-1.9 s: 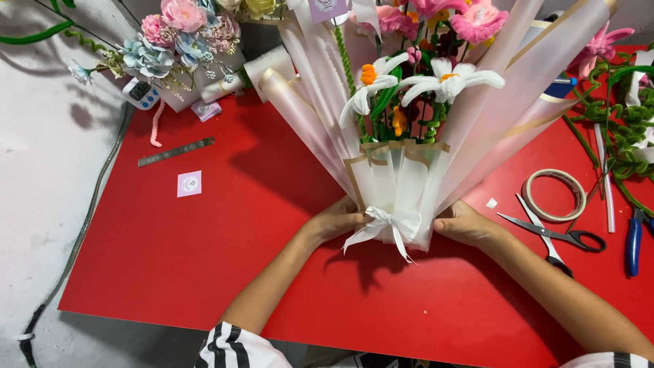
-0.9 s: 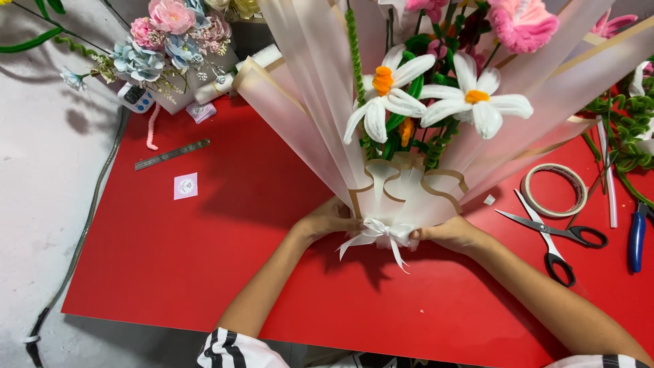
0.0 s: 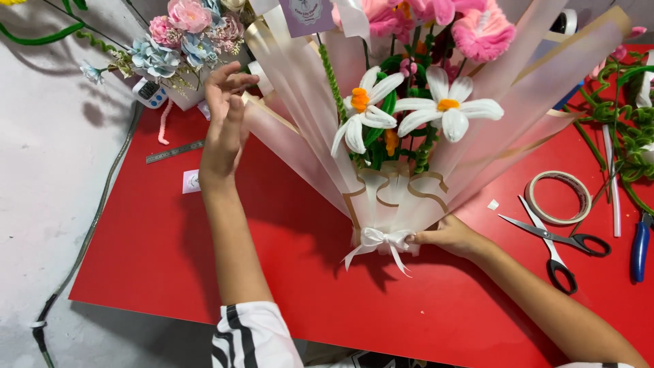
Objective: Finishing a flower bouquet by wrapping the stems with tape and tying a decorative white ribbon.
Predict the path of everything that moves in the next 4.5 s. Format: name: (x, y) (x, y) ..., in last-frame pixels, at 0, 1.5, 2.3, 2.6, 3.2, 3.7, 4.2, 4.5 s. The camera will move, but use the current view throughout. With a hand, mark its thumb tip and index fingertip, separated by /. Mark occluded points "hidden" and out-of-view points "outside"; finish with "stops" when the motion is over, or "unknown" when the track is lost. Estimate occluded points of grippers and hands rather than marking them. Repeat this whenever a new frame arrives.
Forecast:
wrapped pink and white flower bouquet: (404, 131) (393, 132) (388, 140) (388, 134) stops
left hand: (237, 100)/(241, 71) (235, 108)/(228, 79) (264, 120)/(275, 99) (268, 123)/(278, 105) (288, 128)/(296, 114) (292, 131)/(296, 115) stops
right hand: (409, 240)/(403, 233) (413, 242)/(417, 243) (415, 247)/(412, 243) (419, 245)/(422, 249) (419, 246)/(420, 245) (423, 245)/(417, 233) (417, 242)/(411, 226) (420, 243)/(413, 228)

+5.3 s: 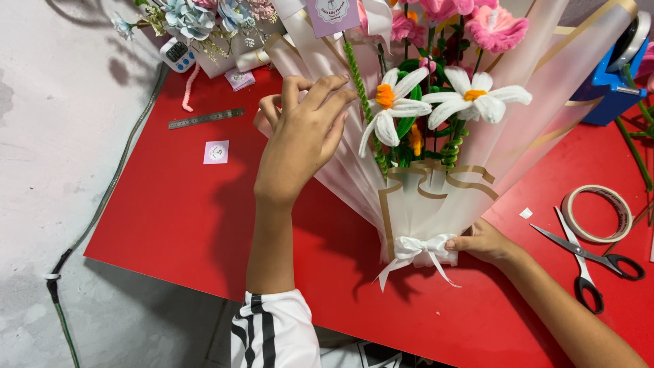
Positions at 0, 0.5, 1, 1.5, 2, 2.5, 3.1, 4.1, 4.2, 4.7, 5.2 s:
wrapped pink and white flower bouquet: (425, 127) (427, 128) (429, 126) (427, 126) (441, 131) (440, 134) (441, 129) (478, 75) (480, 56) outside outside
left hand: (341, 118)/(350, 102) (343, 125)/(353, 109) (342, 125)/(359, 117) (361, 148)/(372, 136) (413, 203)/(438, 172) (397, 196)/(429, 198) (360, 211)/(376, 202) (405, 184)/(415, 152) (407, 164)/(417, 133) (410, 86)/(417, 60) (407, 62)/(412, 39)
right hand: (445, 245)/(441, 234) (445, 245)/(441, 236) (445, 245)/(441, 233) (444, 244)/(440, 231) (443, 248)/(440, 241) (441, 247)/(434, 234) (437, 247)/(438, 250) (457, 206)/(456, 188) (459, 185)/(458, 164) (459, 88)/(460, 67) (447, 59)/(461, 31)

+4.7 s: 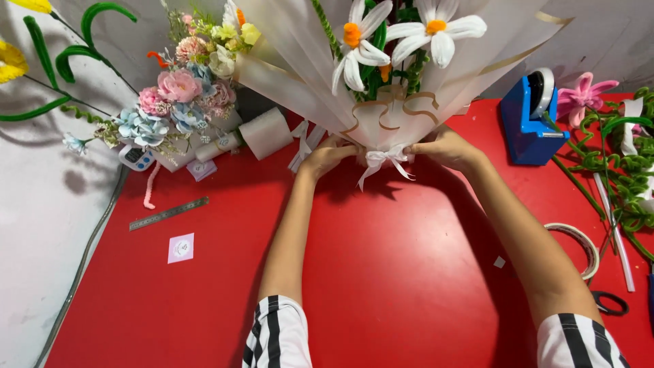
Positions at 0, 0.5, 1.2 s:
wrapped pink and white flower bouquet: (393, 63) (376, 53) (376, 55)
left hand: (363, 153)/(365, 128) (356, 131)/(357, 111) (343, 128)/(334, 101)
right hand: (405, 152)/(402, 133) (389, 128)/(395, 103) (394, 135)/(403, 98)

